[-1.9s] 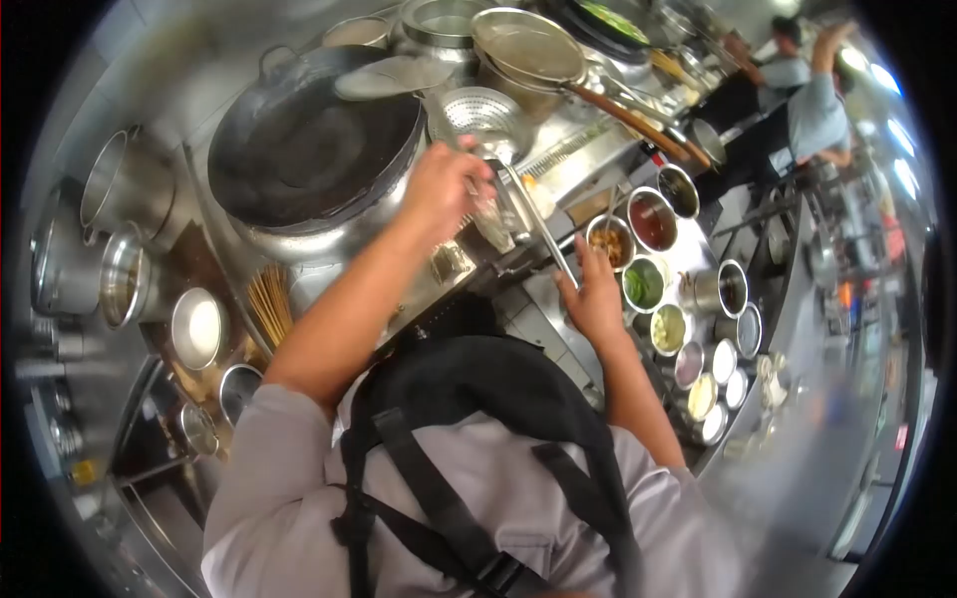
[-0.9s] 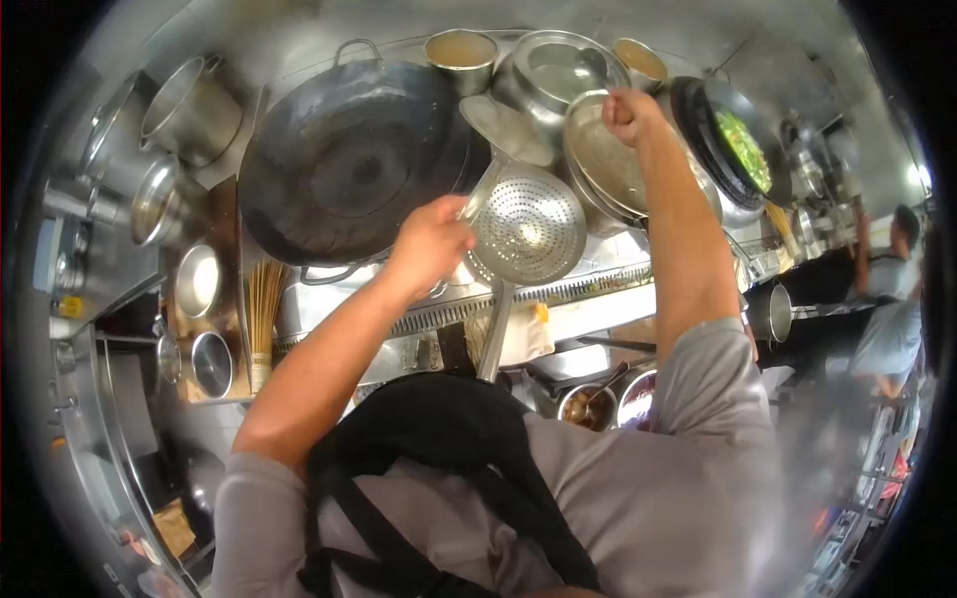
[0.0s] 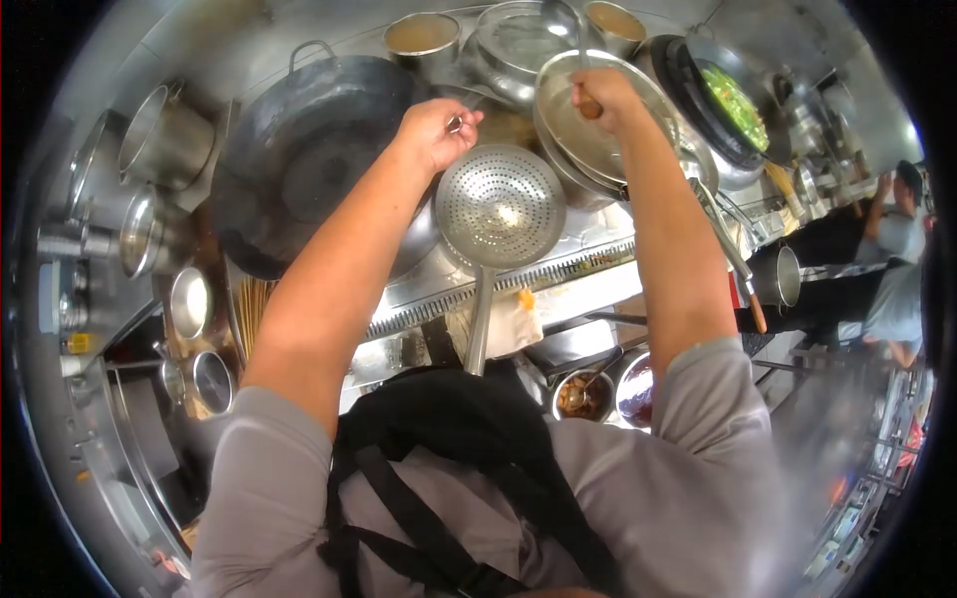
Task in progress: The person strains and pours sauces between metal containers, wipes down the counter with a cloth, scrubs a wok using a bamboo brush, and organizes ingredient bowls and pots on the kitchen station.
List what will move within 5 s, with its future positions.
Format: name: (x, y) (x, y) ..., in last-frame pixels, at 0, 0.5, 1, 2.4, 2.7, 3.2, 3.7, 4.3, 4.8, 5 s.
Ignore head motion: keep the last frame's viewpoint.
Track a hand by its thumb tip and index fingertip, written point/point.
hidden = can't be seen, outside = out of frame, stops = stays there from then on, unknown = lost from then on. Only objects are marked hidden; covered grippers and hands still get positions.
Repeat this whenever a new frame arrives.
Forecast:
fine mesh skimmer with wire handle: (501, 117) (510, 106) (502, 110) (410, 371) (479, 409) (501, 569) outside outside outside outside
long steel ladle with wooden grip: (579, 45) (565, 62) hidden (479, 331) (484, 359) (502, 365) stops
left hand: (468, 114)/(467, 112) (469, 69)/(484, 74) (470, 82)/(476, 83) (413, 512)/(423, 487) (385, 554)/(399, 559) outside outside (619, 566)/(624, 560) (693, 453)/(715, 449) (691, 455)/(714, 453)
right hand: (571, 79)/(576, 84) (607, 90)/(596, 93) (581, 66)/(587, 75) (401, 467)/(409, 444) (444, 512)/(458, 497) outside outside outside outside outside

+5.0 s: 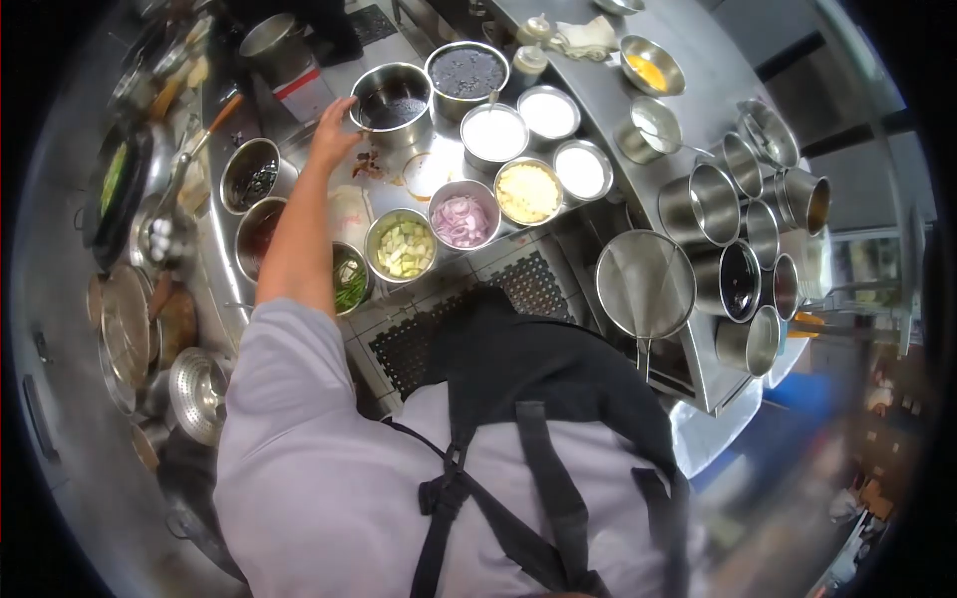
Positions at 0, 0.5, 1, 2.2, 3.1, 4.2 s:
fine mesh skimmer with wire handle: (644, 284) (650, 269) (758, 424) (802, 268) stops
steel pot of dark sauce: (392, 105) (378, 99) (405, 73) (776, 189) (791, 203) (789, 200)
left hand: (363, 132)/(355, 102) (370, 132)/(357, 125) (371, 104)/(353, 112) (779, 216)/(782, 197) (790, 228)/(801, 212) (787, 224)/(800, 208)
right hand: (643, 388)/(640, 396) (650, 410)/(654, 407) (696, 478)/(702, 474) (783, 369)/(783, 349) (773, 366)/(775, 348) (770, 364)/(772, 347)

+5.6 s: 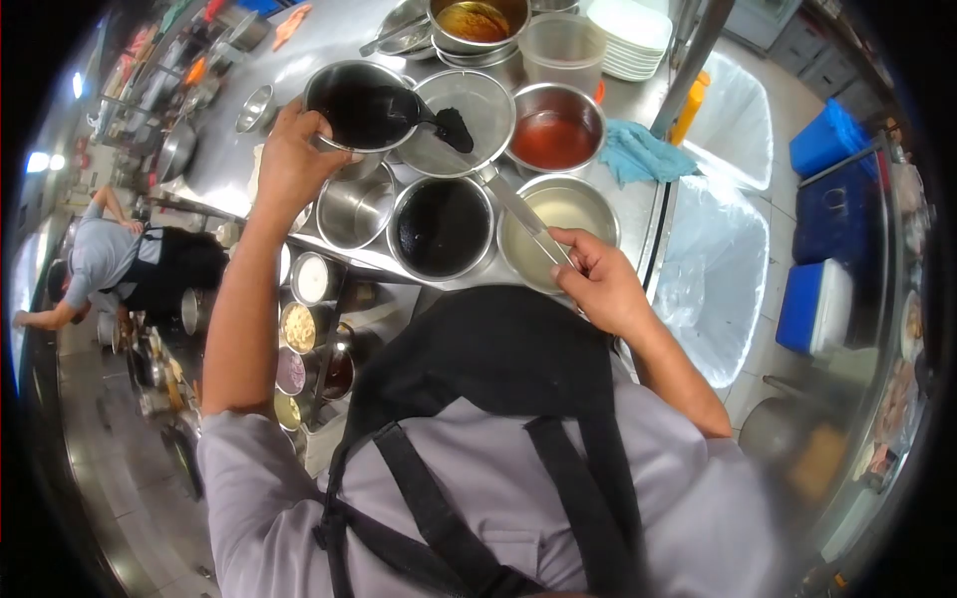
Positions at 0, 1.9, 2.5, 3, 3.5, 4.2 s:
steel pot of dark sauce: (360, 109) (364, 100) (366, 97) (368, 95) (372, 94) (379, 90)
left hand: (345, 155)/(318, 138) (348, 143)/(328, 125) (351, 144)/(335, 121) (353, 144)/(338, 119) (355, 140)/(343, 115) (364, 131)/(357, 106)

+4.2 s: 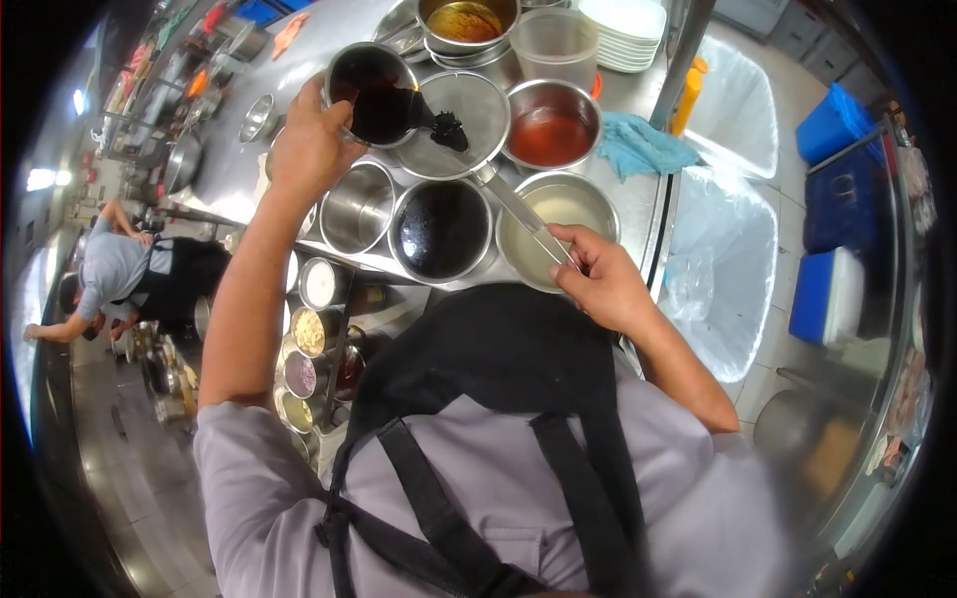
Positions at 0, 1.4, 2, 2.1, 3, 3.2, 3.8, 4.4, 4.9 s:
fine mesh skimmer with wire handle: hidden (450, 124) (452, 126) (452, 126) (451, 126) (448, 121) (450, 119) (437, 126) (414, 140)
steel pot of dark sauce: (369, 97) (387, 93) (396, 90) (395, 90) (369, 74) (357, 96) outside (456, 11) (456, 11)
left hand: (357, 139)/(349, 115) (373, 137)/(370, 115) (377, 139)/(384, 116) (377, 137)/(384, 116) (359, 127)/(347, 109) (362, 127)/(337, 133) (450, 4)/(424, 21) (342, 101)/(319, 80) (384, 328)/(375, 319)

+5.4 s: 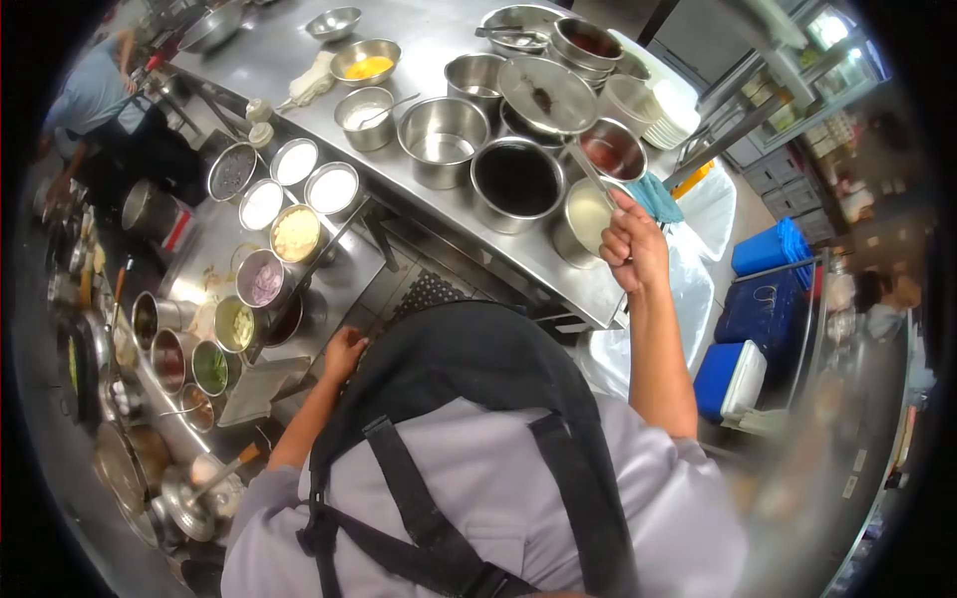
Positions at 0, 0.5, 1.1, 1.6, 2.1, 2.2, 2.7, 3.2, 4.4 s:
fine mesh skimmer with wire handle: (547, 96) (534, 105) (538, 107) (535, 109) (78, 455) (129, 557) (169, 589) (163, 565) (148, 540)
long steel ladle with wooden grip: (217, 477) (217, 477) (217, 477) (217, 477) (217, 477) (217, 477) (166, 502) (132, 514) (131, 512)
left hand: (366, 340)/(358, 333) (327, 391)/(320, 389) (326, 391)/(319, 389) (336, 418)/(330, 418) (192, 490)/(189, 471) (158, 524)/(153, 511) (179, 571)/(180, 573) (170, 553)/(171, 555) (184, 577)/(181, 572)
right hand: (618, 214)/(611, 195) (605, 209)/(602, 193) (591, 214)/(594, 197) (603, 220)/(600, 195) (182, 471)/(157, 436) (192, 530)/(167, 509) (194, 512)/(190, 507) (132, 524)/(132, 524) (126, 520)/(125, 518)

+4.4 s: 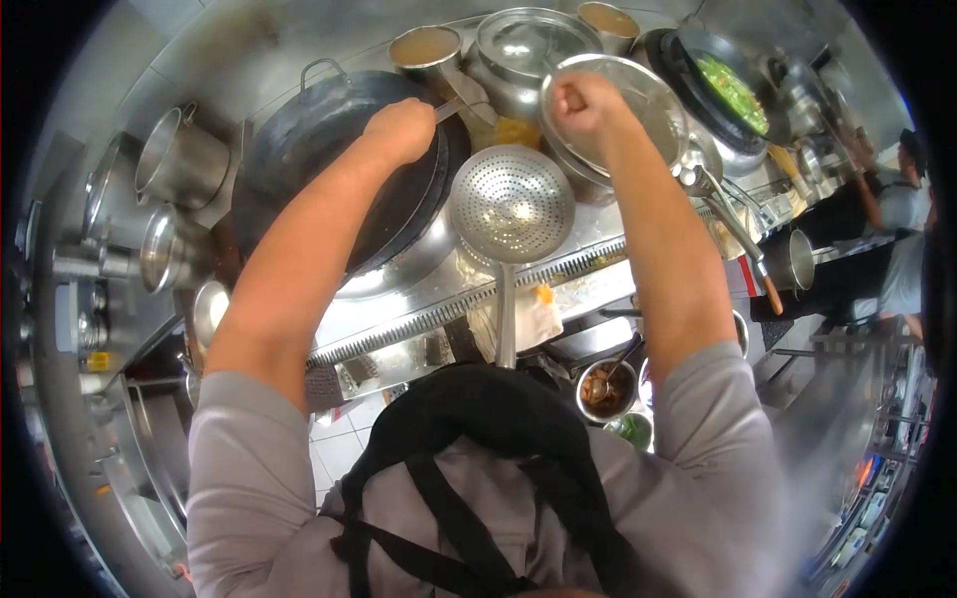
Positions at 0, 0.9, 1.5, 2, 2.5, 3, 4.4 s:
fine mesh skimmer with wire handle: (505, 102) (452, 44) (427, 62) outside outside outside (673, 414)
long steel ladle with wooden grip: (553, 72) (559, 240) (529, 301) (532, 332) stops
left hand: (411, 131)/(424, 125) (399, 83)/(407, 77) (403, 107)/(405, 99) (352, 110)/(362, 86) outside outside (744, 310)/(758, 306)
right hand: (558, 82)/(562, 83) (561, 381)/(581, 344) (527, 408)/(547, 379) (557, 471)/(581, 461) outside outside (525, 556)/(521, 548)

